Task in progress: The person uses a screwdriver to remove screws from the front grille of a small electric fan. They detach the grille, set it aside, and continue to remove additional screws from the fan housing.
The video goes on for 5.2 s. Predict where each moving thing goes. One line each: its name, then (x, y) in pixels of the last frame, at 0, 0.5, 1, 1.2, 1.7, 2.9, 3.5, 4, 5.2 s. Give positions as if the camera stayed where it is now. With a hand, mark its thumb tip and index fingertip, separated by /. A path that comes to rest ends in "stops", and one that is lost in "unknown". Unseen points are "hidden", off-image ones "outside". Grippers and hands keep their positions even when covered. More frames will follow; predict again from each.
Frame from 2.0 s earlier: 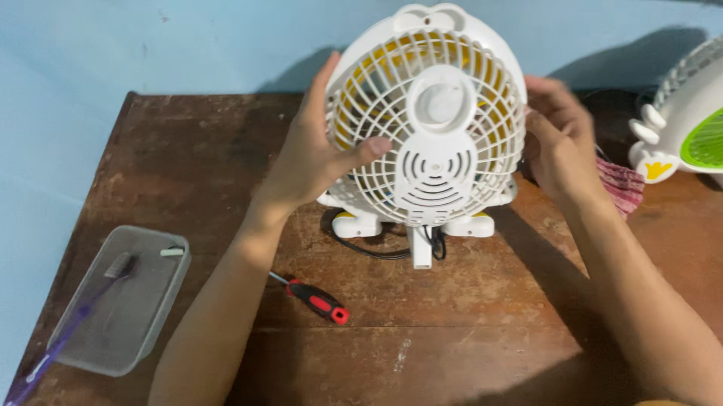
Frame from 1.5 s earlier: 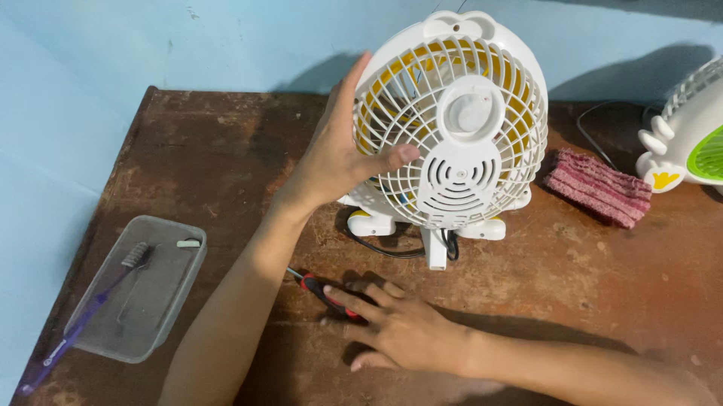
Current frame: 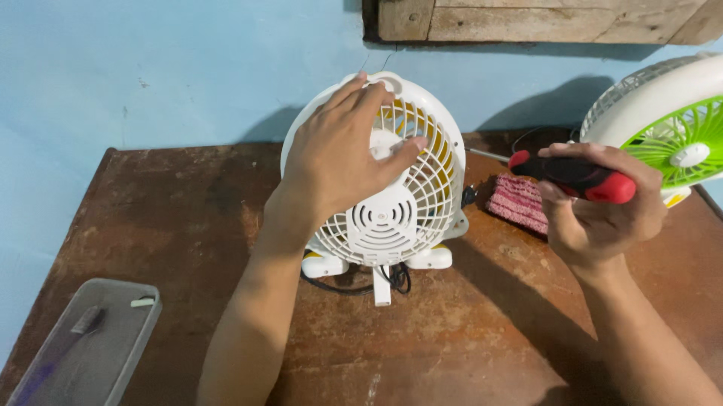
white and yellow electric fan: (375, 178) (371, 170) (372, 174) (374, 176) (376, 176) (378, 195) (380, 189) (374, 183) (369, 183)
red and black screwdriver: (548, 169) (536, 152) (505, 167) (500, 170) (515, 178) (484, 226) (516, 199) (504, 194) (505, 192)
left hand: (420, 141)/(386, 88) (417, 139)/(387, 88) (415, 143)/(386, 90) (415, 144)/(386, 93) (422, 152)/(392, 95) (462, 152)/(453, 140) (470, 146)/(455, 131) (454, 128)/(446, 111) (447, 129)/(441, 126)
right hand: (547, 172)/(601, 151) (544, 159)/(588, 133) (505, 174)/(532, 148) (490, 185)/(528, 161) (491, 192)/(556, 186) (464, 253)/(485, 235) (521, 223)/(543, 205) (499, 218)/(526, 181) (497, 217)/(535, 177)

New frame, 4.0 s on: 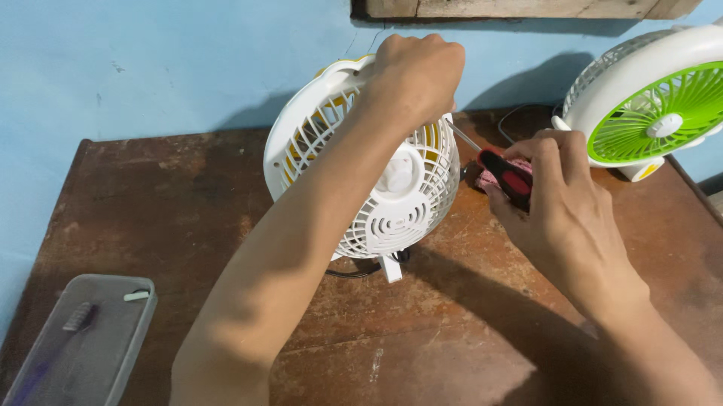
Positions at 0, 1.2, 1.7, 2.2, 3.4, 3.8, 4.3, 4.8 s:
red and black screwdriver: (497, 167) (499, 165) (526, 166) (513, 163) (507, 164) (501, 159) stops
left hand: (446, 106)/(438, 89) (440, 107)/(433, 104) (445, 116)/(438, 106) (450, 115)/(442, 106) (448, 116)/(440, 104) (451, 115)/(437, 102) (453, 115)/(438, 95) (450, 115)/(441, 101)
right hand: (492, 191)/(519, 153) (491, 191)/(528, 148) (521, 187)/(578, 152) (507, 185)/(555, 146) (502, 189)/(520, 155) (503, 195)/(528, 152) (505, 197)/(522, 153) (498, 194)/(530, 155)

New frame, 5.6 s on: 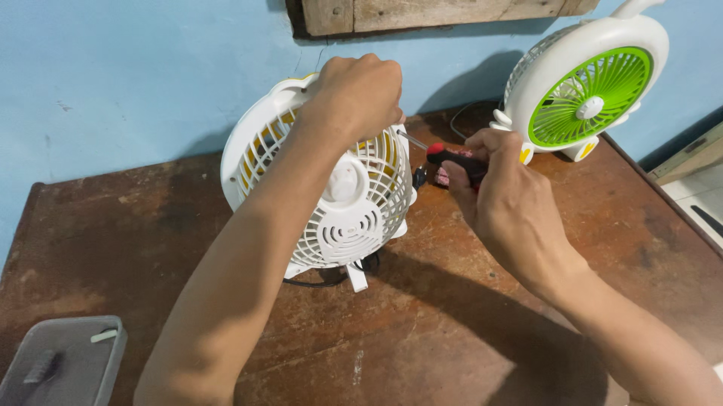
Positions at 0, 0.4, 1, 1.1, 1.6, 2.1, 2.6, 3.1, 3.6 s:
white and yellow electric fan: (321, 175) (322, 174) (322, 174) (322, 175) (323, 182) (328, 185) (332, 191) (324, 203) (299, 197)
red and black screwdriver: (446, 158) (439, 166) (442, 162) (444, 161) (448, 169) (477, 192) (561, 138) (433, 142) (406, 155)
left hand: (395, 120)/(385, 107) (396, 120)/(383, 107) (397, 121)/(383, 108) (396, 120)/(382, 107) (401, 125)/(388, 113) (411, 132)/(401, 119) (421, 155)/(417, 135) (420, 181)/(395, 180) (367, 205)/(333, 128)
right hand: (446, 171)/(479, 140) (441, 194)/(462, 154) (446, 190)/(470, 150) (446, 182)/(478, 149) (453, 180)/(476, 148) (497, 212)/(506, 165) (566, 145)/(533, 147) (423, 174)/(411, 175) (393, 212)/(401, 186)

